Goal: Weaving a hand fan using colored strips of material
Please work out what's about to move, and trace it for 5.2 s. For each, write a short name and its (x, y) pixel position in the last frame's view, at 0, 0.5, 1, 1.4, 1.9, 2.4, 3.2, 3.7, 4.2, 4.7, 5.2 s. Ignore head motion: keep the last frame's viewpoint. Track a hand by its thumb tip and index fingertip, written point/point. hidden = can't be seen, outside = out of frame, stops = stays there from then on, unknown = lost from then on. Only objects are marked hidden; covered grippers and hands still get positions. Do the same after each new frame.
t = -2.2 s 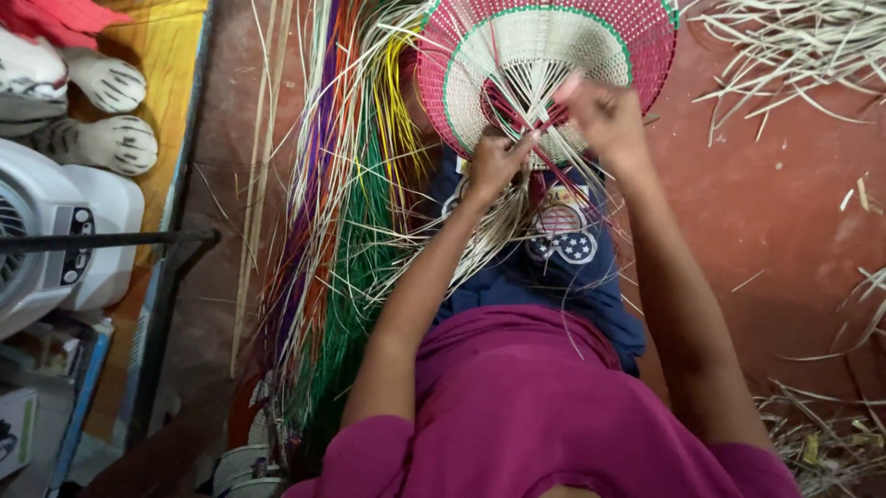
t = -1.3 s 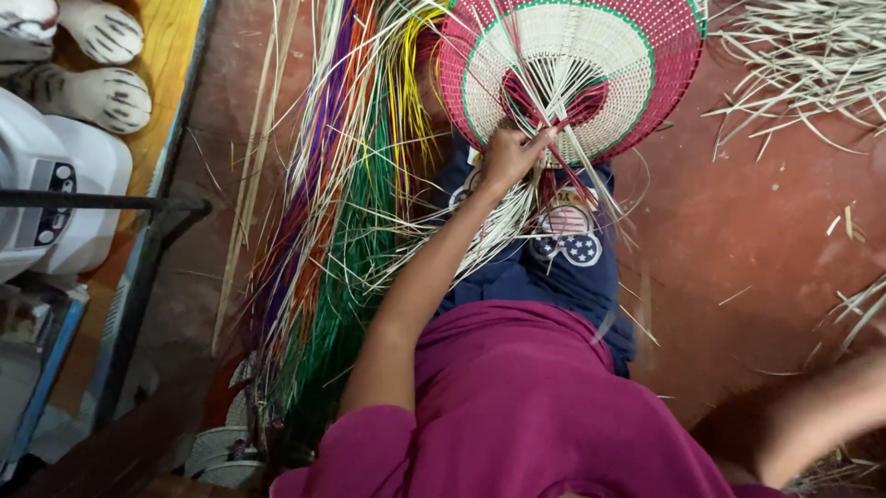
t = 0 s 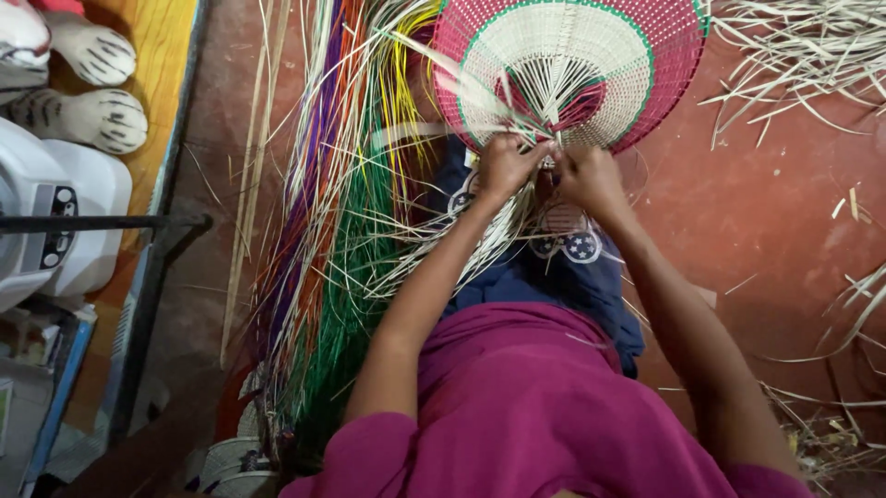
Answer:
left hand: (549, 146)/(525, 161) (550, 153)/(541, 163) (538, 158)/(540, 147) (541, 159)/(546, 150) (545, 158)/(547, 155) (552, 153)/(549, 153) (544, 150)/(538, 154) (543, 149)/(537, 157) (533, 159)/(531, 166) stops
right hand: (558, 159)/(564, 173) (508, 198)/(500, 208) (556, 127)/(569, 142) (555, 159)/(555, 156) (553, 154)/(555, 154) (552, 129)/(562, 164) (542, 169)/(555, 160) (550, 164)/(547, 159) (545, 163)/(550, 159) stops

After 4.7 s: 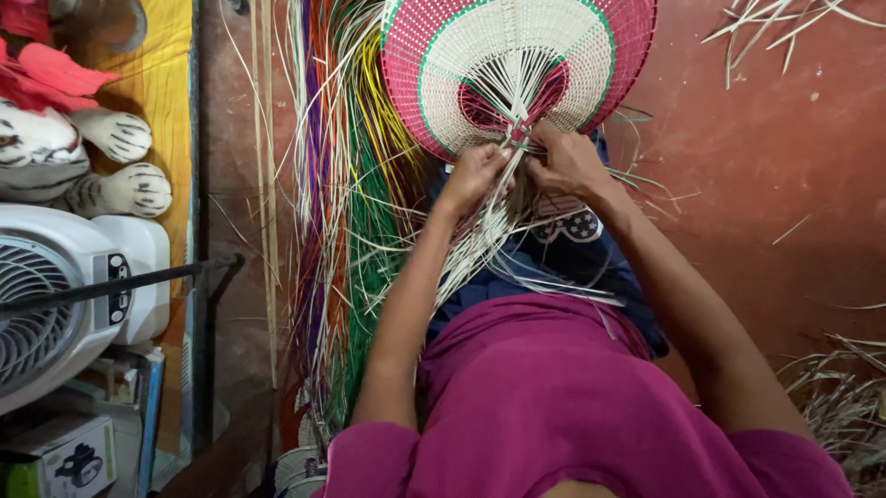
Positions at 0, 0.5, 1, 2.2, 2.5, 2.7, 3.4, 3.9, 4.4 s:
left hand: (510, 153)/(511, 164) (506, 148)/(510, 159) (498, 148)/(497, 141) (495, 157)/(493, 152) (485, 153)/(486, 153) (484, 159)/(482, 157) (589, 239)/(596, 217) (492, 143)/(500, 139) (487, 149)/(488, 152)
right hand: (526, 155)/(535, 144) (526, 149)/(535, 138) (514, 143)/(532, 140) (509, 152)/(526, 140) (507, 151)/(527, 139) (506, 151)/(528, 139) (511, 151)/(528, 140) (507, 126)/(526, 134) (500, 134)/(523, 141)

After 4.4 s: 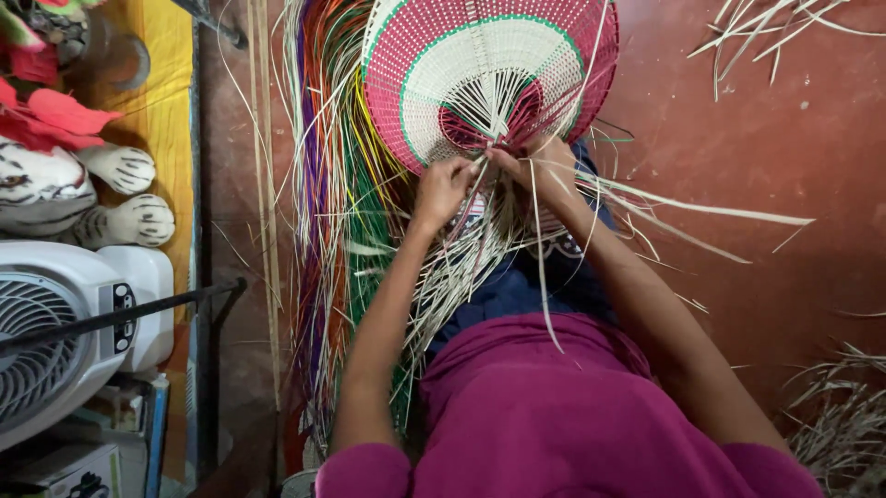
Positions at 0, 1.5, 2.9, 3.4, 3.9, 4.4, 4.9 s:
pink and cream woven hand fan: (489, 71) (501, 37) (483, 46) (485, 45) (483, 42) stops
left hand: (479, 169)/(481, 172) (492, 105)/(495, 118) (482, 155)/(478, 163) (489, 130)/(487, 131) (488, 148)/(480, 148) (490, 151)/(491, 155) (493, 154)/(488, 157)
right hand: (491, 155)/(514, 161) (513, 135)/(506, 135) (505, 146)/(497, 141) (507, 143)/(500, 147) (503, 144)/(501, 143) (504, 153)/(502, 155) (500, 153)/(502, 124)

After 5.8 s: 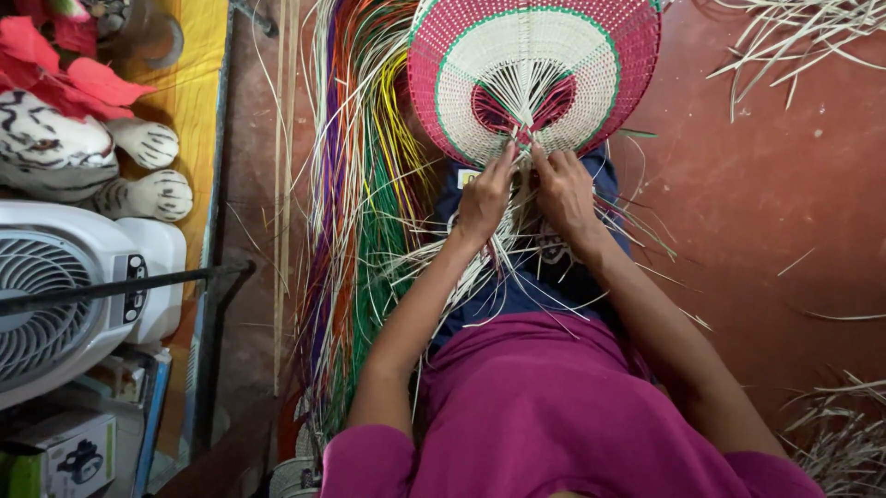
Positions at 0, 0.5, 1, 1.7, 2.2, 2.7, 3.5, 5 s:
left hand: (514, 170)/(515, 144) (510, 180)/(519, 159) (508, 185)/(520, 161) (525, 167)/(519, 172) (516, 171)/(516, 166) (522, 170)/(525, 168) (524, 173)/(521, 182) (523, 166)/(526, 181)
right hand: (535, 168)/(532, 149) (536, 174)/(532, 167) (536, 175)/(533, 172) (540, 170)/(530, 166) (580, 235)/(573, 204) (629, 240)/(623, 205) (532, 193)/(537, 179) (536, 169)/(540, 166)

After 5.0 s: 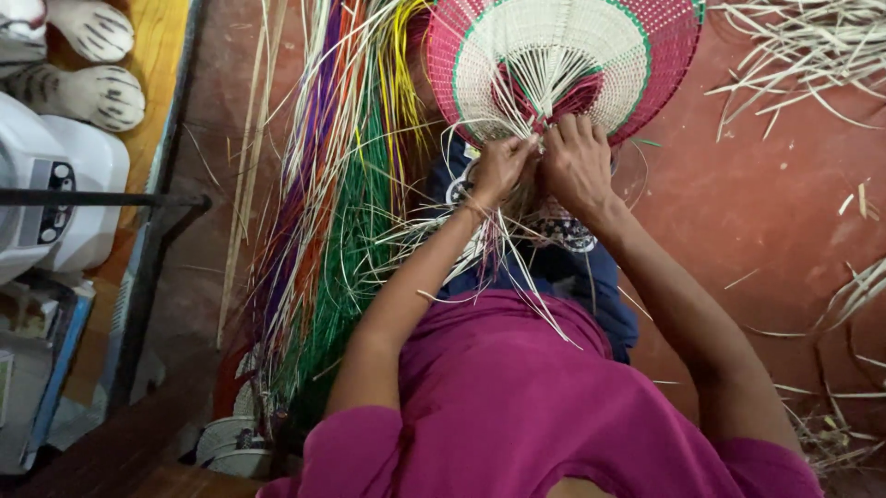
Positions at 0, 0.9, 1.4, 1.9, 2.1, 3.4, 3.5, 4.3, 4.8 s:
left hand: (534, 145)/(533, 161) (536, 142)/(531, 162) (540, 142)/(539, 161) (536, 153)/(532, 164) (540, 147)/(524, 167) (542, 153)/(539, 156) (541, 156)/(537, 156) (536, 164)/(536, 174) (544, 166)/(536, 177)
right hand: (548, 150)/(555, 147) (546, 148)/(548, 142) (551, 163)/(553, 153) (540, 139)/(543, 134) (542, 117)/(539, 127) (506, 210)/(503, 219) (503, 212)/(504, 221) (543, 138)/(558, 154) (548, 153)/(550, 149)

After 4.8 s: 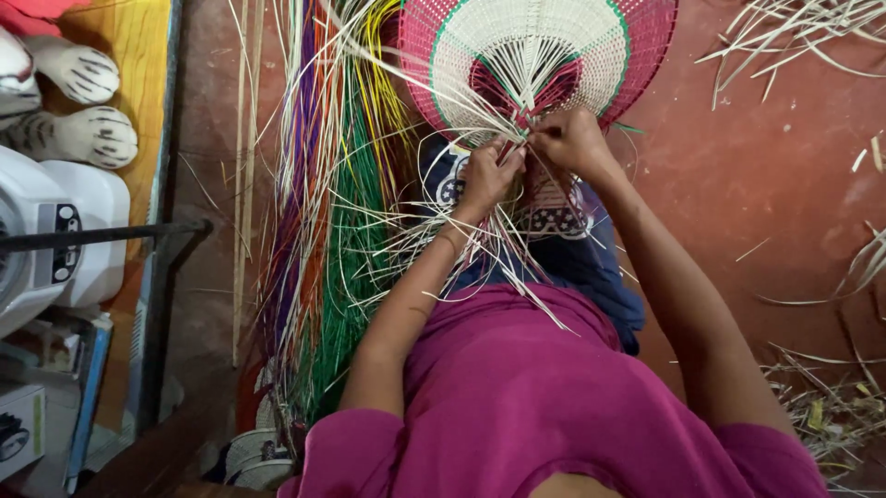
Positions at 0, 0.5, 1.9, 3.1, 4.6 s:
pink and cream woven hand fan: (532, 41) (535, 43) (541, 42) outside outside
left hand: (529, 155)/(523, 167) (530, 154)/(526, 166) (532, 149)/(530, 152) (522, 35)/(525, 36) (513, 62)/(502, 63)
right hand: (533, 141)/(534, 137) (537, 148)/(542, 151) (626, 230)/(628, 218) (554, 44)/(555, 19) (555, 69)/(544, 48)

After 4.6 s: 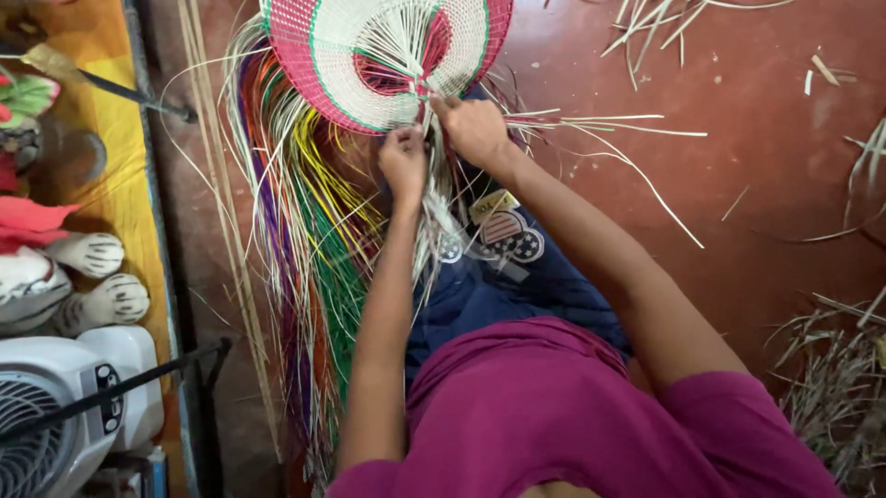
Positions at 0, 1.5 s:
pink and cream woven hand fan: (390, 28) (411, 38)
right hand: (450, 122)/(435, 108) (439, 145)/(440, 120)

